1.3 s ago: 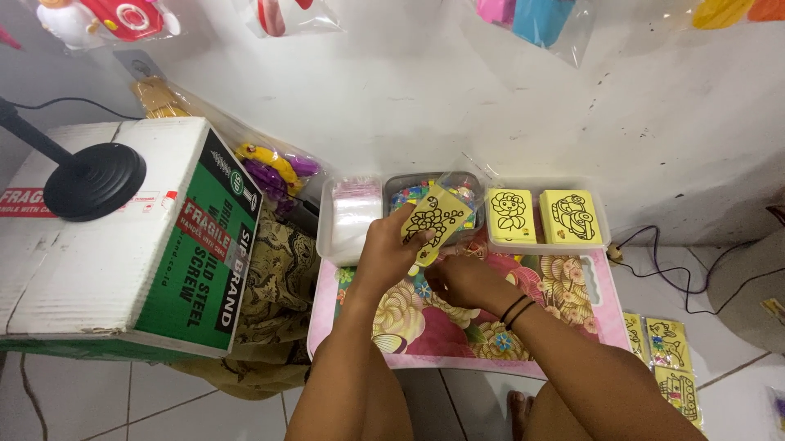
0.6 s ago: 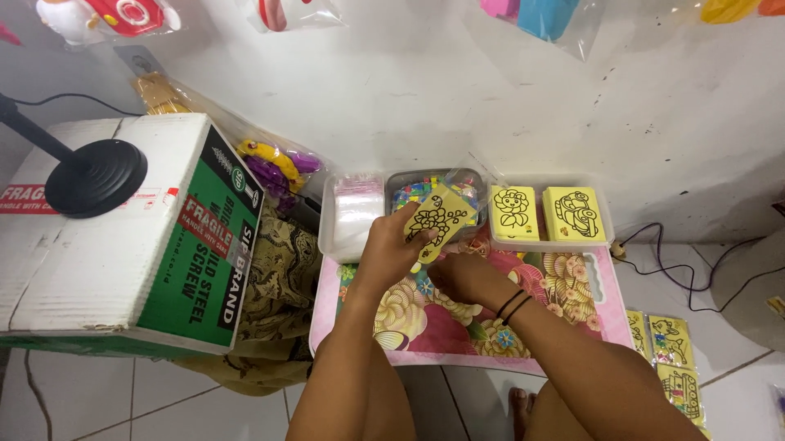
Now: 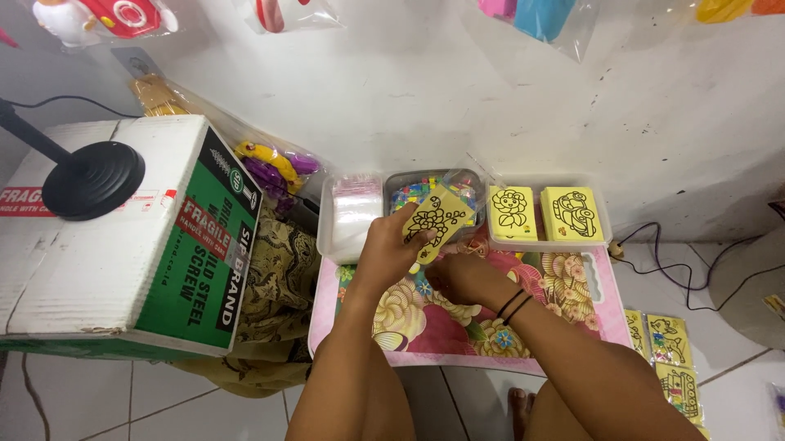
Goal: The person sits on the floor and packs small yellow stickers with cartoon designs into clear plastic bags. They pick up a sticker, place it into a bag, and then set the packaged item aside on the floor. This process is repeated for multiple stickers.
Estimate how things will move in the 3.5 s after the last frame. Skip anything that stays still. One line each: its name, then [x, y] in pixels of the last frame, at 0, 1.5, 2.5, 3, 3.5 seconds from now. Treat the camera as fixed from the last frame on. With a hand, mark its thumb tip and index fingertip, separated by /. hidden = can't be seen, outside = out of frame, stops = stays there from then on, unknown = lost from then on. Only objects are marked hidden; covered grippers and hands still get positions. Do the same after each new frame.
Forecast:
yellow grape sticker in clear plastic bag: [437, 218] [445, 235] [452, 260] stops
left hand: [434, 234]/[427, 216] [440, 259]/[436, 236] [442, 274]/[444, 251] [446, 274]/[448, 251] [442, 278]/[441, 246]
right hand: [444, 291]/[442, 288] [538, 192]/[529, 190] [489, 247]/[486, 237] stops

